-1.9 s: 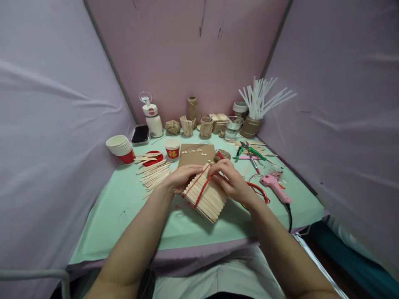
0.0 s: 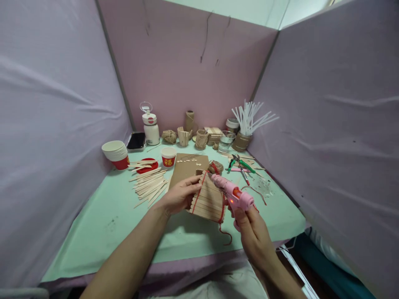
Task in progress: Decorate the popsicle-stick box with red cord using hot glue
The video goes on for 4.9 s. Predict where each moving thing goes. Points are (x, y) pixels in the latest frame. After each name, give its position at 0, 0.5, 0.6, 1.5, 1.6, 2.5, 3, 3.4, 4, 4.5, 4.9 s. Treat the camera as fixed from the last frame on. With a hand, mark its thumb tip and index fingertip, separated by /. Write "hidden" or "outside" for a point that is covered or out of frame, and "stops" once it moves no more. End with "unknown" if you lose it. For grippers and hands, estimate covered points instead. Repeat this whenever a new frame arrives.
red cord: (204, 179) (203, 180) (203, 180) (203, 182) (203, 182) (202, 183) (208, 175) (210, 177) (215, 181) (217, 184) (217, 184)
pink hot glue gun: (235, 196) (232, 196) (232, 196) (233, 196) (233, 195) (232, 199) (230, 204) (230, 205) (228, 211) (228, 216) (227, 218)
right hand: (236, 206)/(225, 195) (234, 206)/(224, 196) (235, 206)/(224, 195) (234, 207)/(224, 197) (234, 207)/(225, 198) (233, 210)/(222, 204) (232, 215)/(222, 207) (232, 216)/(221, 209) (231, 222)/(220, 214) (231, 227)/(220, 216) (229, 228)/(221, 229)

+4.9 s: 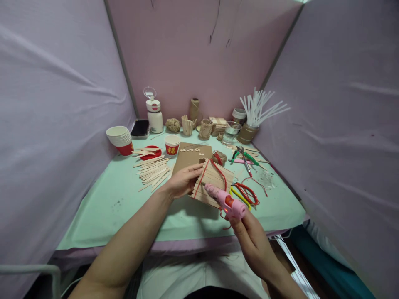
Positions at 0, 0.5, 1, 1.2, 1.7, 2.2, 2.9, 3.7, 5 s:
red cord: (220, 173) (220, 173) (220, 170) (221, 172) (211, 167) (206, 167) (200, 170) (196, 175) (197, 184)
pink hot glue gun: (230, 203) (257, 196) (264, 189) (263, 190) (260, 193) stops
left hand: (206, 170)/(211, 165) (206, 170)/(211, 165) (202, 167)/(206, 161) (200, 168)/(206, 161) (197, 165)/(208, 162) (197, 165)/(206, 162) (197, 165)/(206, 165) (197, 166)/(203, 166) (199, 166)/(201, 166)
right hand: (230, 214)/(222, 215) (260, 203)/(244, 209) (263, 191)/(271, 192) (242, 178)/(246, 171) (218, 171)/(215, 167) (215, 170)/(207, 169) (208, 169)/(201, 171) (202, 177)/(194, 182) (202, 206)/(197, 203)

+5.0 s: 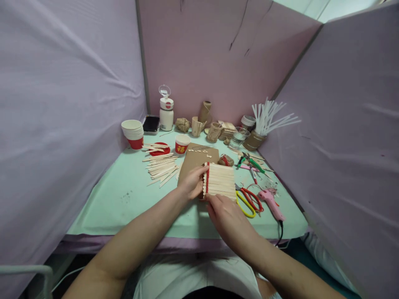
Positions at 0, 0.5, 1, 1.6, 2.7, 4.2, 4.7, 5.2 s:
popsicle-stick box: (219, 183) (220, 185) (222, 189) (223, 190) (231, 195) (218, 172) stops
red cord: (207, 184) (209, 188) (214, 188) (214, 189) (218, 181) (219, 170) (217, 171) (216, 171)
left hand: (210, 167)/(212, 167) (219, 169)/(217, 169) (223, 170)/(222, 172) (225, 172)/(222, 173) (233, 177)/(227, 180) (217, 173)/(213, 170) (211, 175)/(211, 170) (213, 171)/(210, 173)
right hand: (211, 206)/(205, 203) (223, 167)/(219, 163) (224, 173)/(219, 171) (223, 177)/(220, 173) (233, 171)/(232, 171) (227, 172)/(227, 174) (222, 176)/(222, 171) (218, 172)/(220, 173)

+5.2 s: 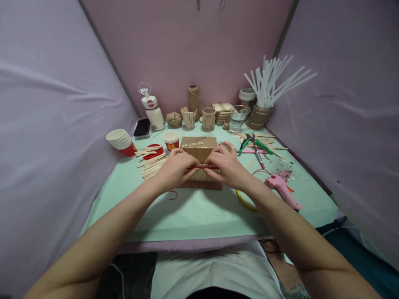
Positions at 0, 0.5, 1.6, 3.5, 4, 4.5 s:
popsicle-stick box: (202, 169) (202, 169) (202, 166) (199, 169) (208, 165) (211, 180)
red cord: (202, 167) (202, 167) (205, 166) (194, 173) (199, 167) (200, 188)
left hand: (199, 168)/(198, 170) (199, 172)/(197, 169) (203, 172)/(201, 168) (181, 176)/(186, 180) (197, 174)/(194, 179) (204, 198)/(205, 201)
right hand: (205, 168)/(207, 169) (207, 173)/(206, 164) (215, 175)/(210, 156) (215, 171)/(207, 160) (221, 178)/(220, 169) (205, 200)/(199, 193)

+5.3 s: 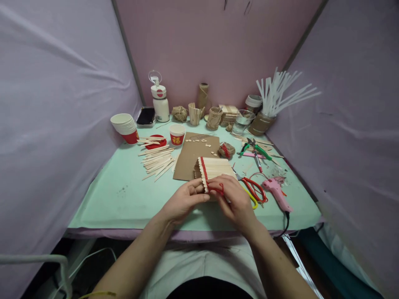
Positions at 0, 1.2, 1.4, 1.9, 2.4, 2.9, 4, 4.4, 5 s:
red cord: (208, 184) (211, 175) (212, 178) (214, 175) (217, 176) (218, 178) (213, 176) stops
pink hot glue gun: (275, 191) (275, 191) (275, 191) (275, 191) (274, 189) (317, 205) (248, 199) (248, 199) (249, 204)
left hand: (214, 198)/(218, 181) (213, 186)/(215, 181) (213, 186)/(216, 180) (213, 181)/(219, 178) (218, 182)/(220, 178) (224, 187)/(225, 185) (227, 192)/(227, 184) stops
right hand: (214, 192)/(205, 190) (228, 178)/(225, 179) (227, 184)/(224, 184) (264, 187)/(265, 180) (271, 192)/(279, 193) (311, 214)/(283, 207) (252, 211)/(237, 202) (251, 211)/(242, 220) (254, 216)/(239, 210)

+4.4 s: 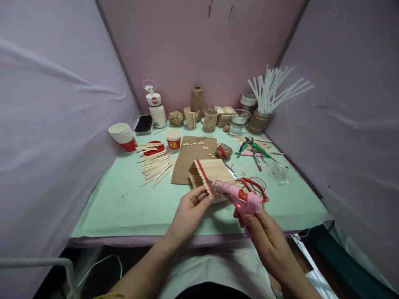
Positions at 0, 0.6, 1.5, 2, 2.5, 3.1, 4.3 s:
red cord: (206, 178) (206, 179) (206, 181) (207, 182) (207, 183) (202, 181) (198, 184)
pink hot glue gun: (243, 200) (244, 204) (248, 212) (252, 218) (273, 206) (290, 196) (290, 196)
left hand: (220, 194)/(221, 185) (219, 193)/(221, 186) (210, 193)/(216, 193) (210, 192)/(216, 190) (208, 191)/(213, 185) (203, 190)/(206, 185) (197, 176)/(204, 180)
right hand: (245, 212)/(238, 222) (248, 217)/(234, 212) (254, 228)/(238, 211) (257, 235)/(241, 213) unknown

